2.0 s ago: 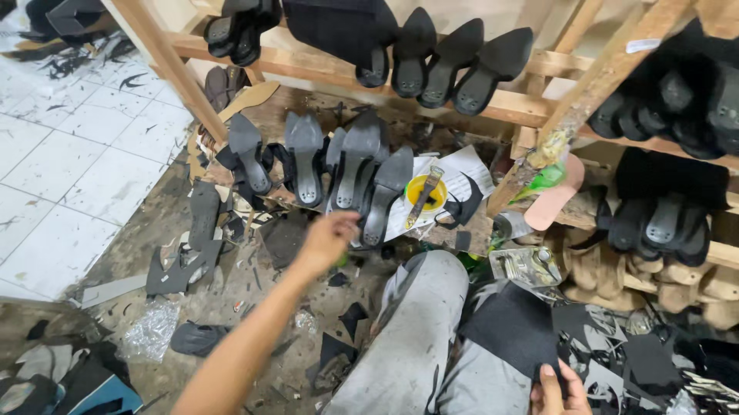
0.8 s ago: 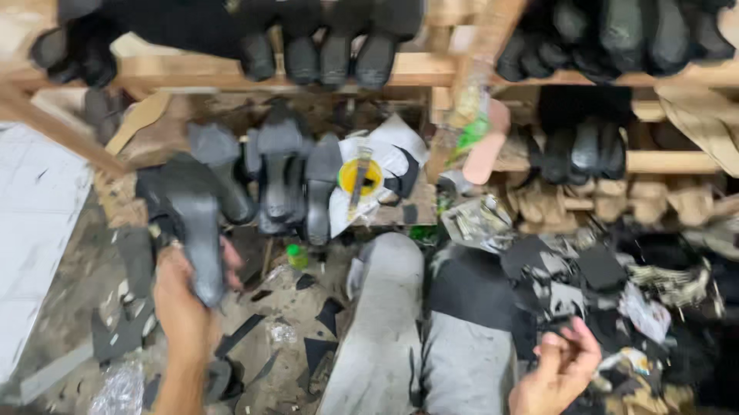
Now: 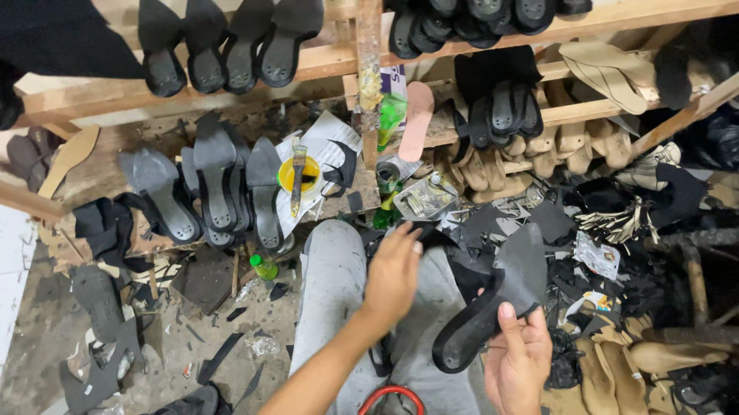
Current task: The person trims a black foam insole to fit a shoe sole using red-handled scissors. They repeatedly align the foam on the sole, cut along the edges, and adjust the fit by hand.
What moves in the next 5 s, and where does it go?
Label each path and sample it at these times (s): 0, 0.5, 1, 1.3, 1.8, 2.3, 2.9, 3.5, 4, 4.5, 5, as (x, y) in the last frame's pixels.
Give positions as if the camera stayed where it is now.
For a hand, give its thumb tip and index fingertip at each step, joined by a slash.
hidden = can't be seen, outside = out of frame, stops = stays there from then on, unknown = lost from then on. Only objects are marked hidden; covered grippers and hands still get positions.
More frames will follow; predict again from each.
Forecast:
black pointed shoe sole: (497, 300) (417, 309) (397, 335) (419, 297) (401, 285) (388, 299) (293, 319) (282, 327) (265, 334) (352, 377) (367, 382)
black foam piece: (439, 242) (362, 271) (346, 334) (336, 285) (342, 275) (325, 293) (282, 293) (300, 280) (281, 280) (401, 283) (411, 299)
left hand: (417, 245)/(410, 239) (329, 282)/(364, 259) (272, 302)/(342, 318) (320, 297)/(330, 302) (296, 309)/(323, 283) (285, 314)/(300, 284) (260, 273)/(277, 271) (254, 282)/(272, 276) (259, 296)/(272, 289) (352, 341)/(325, 289) (376, 350)/(364, 314)
right hand: (504, 305)/(510, 280) (433, 311)/(425, 288) (416, 339)/(406, 297) (434, 305)/(436, 273) (432, 287)/(422, 273) (416, 302)/(412, 283) (331, 328)/(354, 306) (314, 342)/(338, 319) (304, 347)/(337, 310) (390, 332)/(396, 348) (432, 330)/(425, 320)

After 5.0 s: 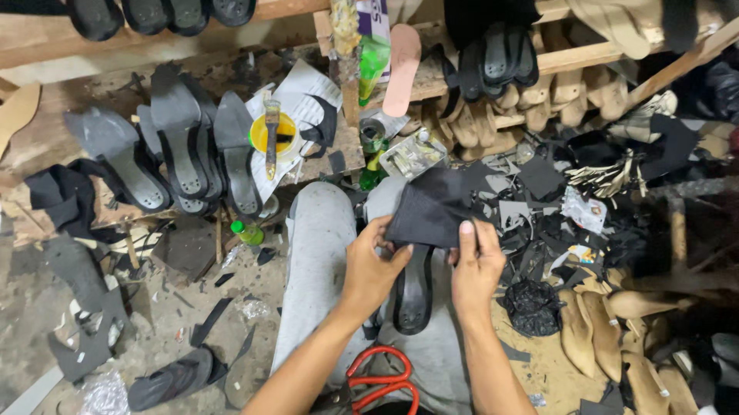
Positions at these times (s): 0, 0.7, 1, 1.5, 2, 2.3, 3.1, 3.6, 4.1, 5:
black pointed shoe sole: (416, 263) (390, 290) (390, 290) (390, 290) (390, 290) (390, 290) (390, 290) (390, 290) (390, 290) (342, 312)
black foam piece: (434, 211) (424, 210) (421, 227) (417, 233) (406, 240) (411, 230) (409, 243) (395, 246) (391, 249) (373, 241)
left hand: (412, 248)/(397, 217) (385, 224)/(383, 225) (384, 242)/(380, 242) (378, 241)/(368, 238) (374, 248)/(375, 223) (369, 238)/(372, 215) (360, 259)/(364, 243) (356, 261)/(357, 249) (357, 263)/(357, 249) (366, 313)/(369, 294)
right hand: (466, 223)/(456, 219) (459, 230)/(453, 220) (451, 247)/(449, 238) (457, 247)/(458, 237) (440, 252)/(441, 237) (451, 245)/(451, 231) (445, 262)/(447, 250) (428, 265)/(429, 253) (423, 263)/(425, 249) (391, 247)/(442, 214)

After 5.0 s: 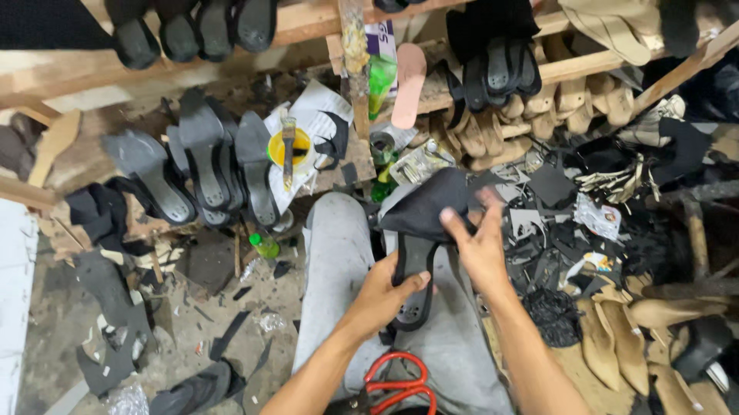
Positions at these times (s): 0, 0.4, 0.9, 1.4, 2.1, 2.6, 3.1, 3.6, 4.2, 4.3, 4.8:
black pointed shoe sole: (417, 256) (413, 265) (406, 270) (405, 270) (383, 261) (335, 241) (284, 240) (322, 270) (301, 272) (302, 277) (307, 283)
black foam piece: (427, 207) (421, 225) (418, 236) (413, 247) (389, 206) (323, 210) (267, 216) (303, 236) (286, 238) (289, 241) (292, 250)
red-handled scissors: (382, 390) (382, 390) (382, 390) (382, 390) (382, 390) (382, 390) (384, 370) (381, 332) (388, 323) (382, 324) (391, 318)
left hand: (424, 277)/(424, 261) (418, 270)/(423, 266) (406, 282)/(412, 277) (406, 280)/(413, 277) (389, 283)/(391, 275) (369, 275)/(345, 232) (273, 237)/(270, 221) (301, 266)/(287, 235) (289, 271)/(269, 228) (292, 275)/(271, 229) (301, 281)/(289, 236)
right hand: (446, 210)/(494, 178) (376, 202)/(388, 157) (365, 206)/(378, 152) (348, 188)/(356, 126) (482, 213)/(462, 198) (361, 320)/(357, 280) (383, 379)/(387, 362) (385, 357)/(360, 323) (404, 347)/(388, 349) (405, 351)/(377, 347) (407, 339)/(393, 345)

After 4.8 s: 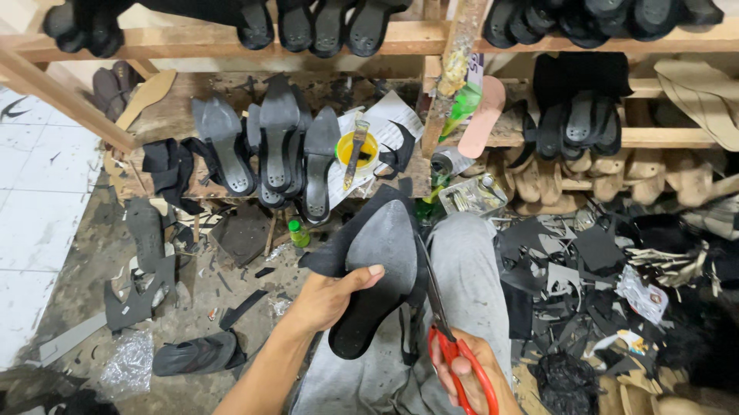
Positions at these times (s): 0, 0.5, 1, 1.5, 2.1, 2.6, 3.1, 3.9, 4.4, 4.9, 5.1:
black pointed shoe sole: (376, 277) (379, 282) (386, 293) (386, 305) (389, 262) (375, 246) (360, 237) (362, 236) (373, 242) (327, 202) (361, 316)
black foam piece: (369, 241) (374, 247) (384, 259) (391, 273) (406, 246) (397, 239) (388, 240) (389, 257) (395, 271) (344, 240) (361, 259)
red-handled scissors: (445, 334) (439, 327) (444, 328) (452, 323) (464, 335) (446, 333) (442, 331) (434, 325) (437, 320) (420, 381) (410, 412)
left hand: (373, 273)/(369, 227) (380, 278)/(377, 233) (386, 294)/(391, 252) (392, 312)/(403, 262) (378, 250)/(369, 210) (390, 269)/(391, 253) (388, 270)/(380, 254) (382, 282)/(377, 251) (384, 303)/(387, 267) (346, 261)/(353, 237) (360, 284)/(374, 258)
right hand: (465, 359)/(435, 361) (452, 350)/(423, 339) (454, 352)/(426, 343) (470, 352)/(433, 341) (478, 356)/(453, 366) (464, 359)/(425, 347) (456, 359)/(427, 347) (448, 349)/(423, 352) (459, 345)/(422, 344) (412, 396)/(412, 373) (424, 371)/(403, 358)

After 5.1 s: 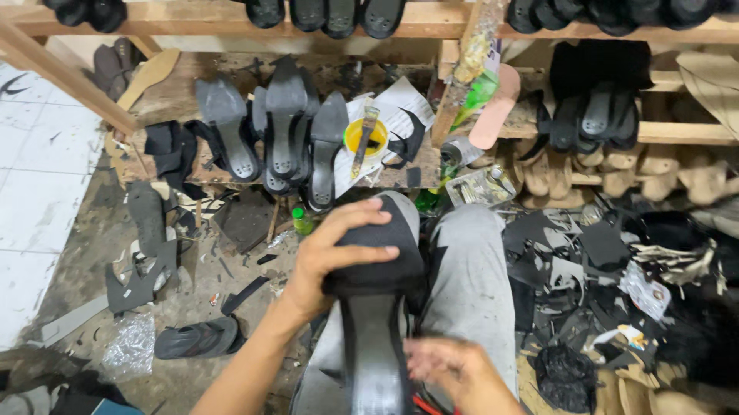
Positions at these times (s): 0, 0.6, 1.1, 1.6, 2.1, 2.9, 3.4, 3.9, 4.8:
black pointed shoe sole: (374, 311) (433, 297) (439, 302) (444, 305) (470, 275) (477, 288) (472, 281) (450, 292) (448, 295)
black foam piece: (375, 251) (439, 255) (446, 255) (447, 248) (492, 232) (492, 259) (488, 239) (452, 251) (452, 247)
left hand: (373, 278)/(389, 252) (418, 282)/(408, 265) (401, 274)/(399, 278) (402, 274)/(418, 269) (469, 306)/(475, 290) (480, 303)/(482, 297) (472, 314)/(472, 296) (458, 282)/(463, 285) (460, 287)/(462, 308)
right hand: (433, 367)/(410, 352) (456, 282)/(464, 279) (484, 281)/(476, 282) (485, 275)/(458, 264) (519, 265)/(510, 272) (523, 177)/(588, 130) (555, 240)/(576, 216) (486, 285)/(489, 277) (486, 289)/(469, 273)

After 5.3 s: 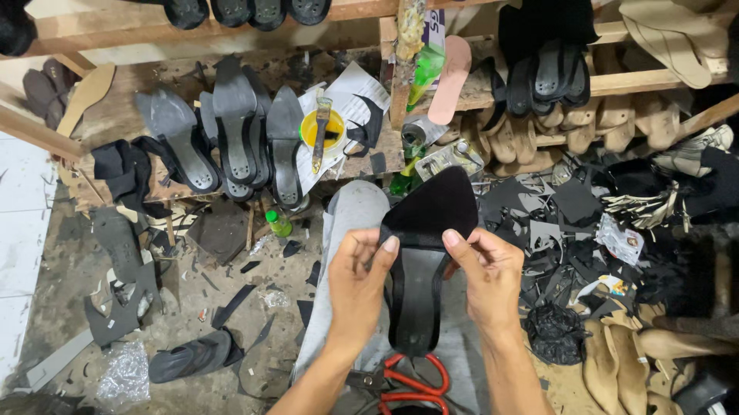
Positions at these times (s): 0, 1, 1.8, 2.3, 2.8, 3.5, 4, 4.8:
black pointed shoe sole: (420, 263) (425, 262) (433, 258) (426, 268) (435, 282) (428, 251) (510, 237) hidden
black foam piece: (432, 210) (440, 212) (452, 221) (433, 222) (450, 235) (423, 206) (509, 211) hidden
left hand: (389, 244)/(387, 238) (405, 267)/(404, 248) (427, 250)/(425, 242) (418, 264)/(404, 224) (408, 249)/(398, 253) (395, 233)/(387, 245) (339, 208)/(347, 217) (318, 212)/(327, 216)
right hand: (448, 236)/(450, 253) (449, 241)/(451, 255) (534, 161)/(669, 121) (482, 211)/(501, 181) (459, 258)/(467, 260) (436, 298)/(427, 289) (509, 248)/(500, 247) (400, 268)/(410, 226)

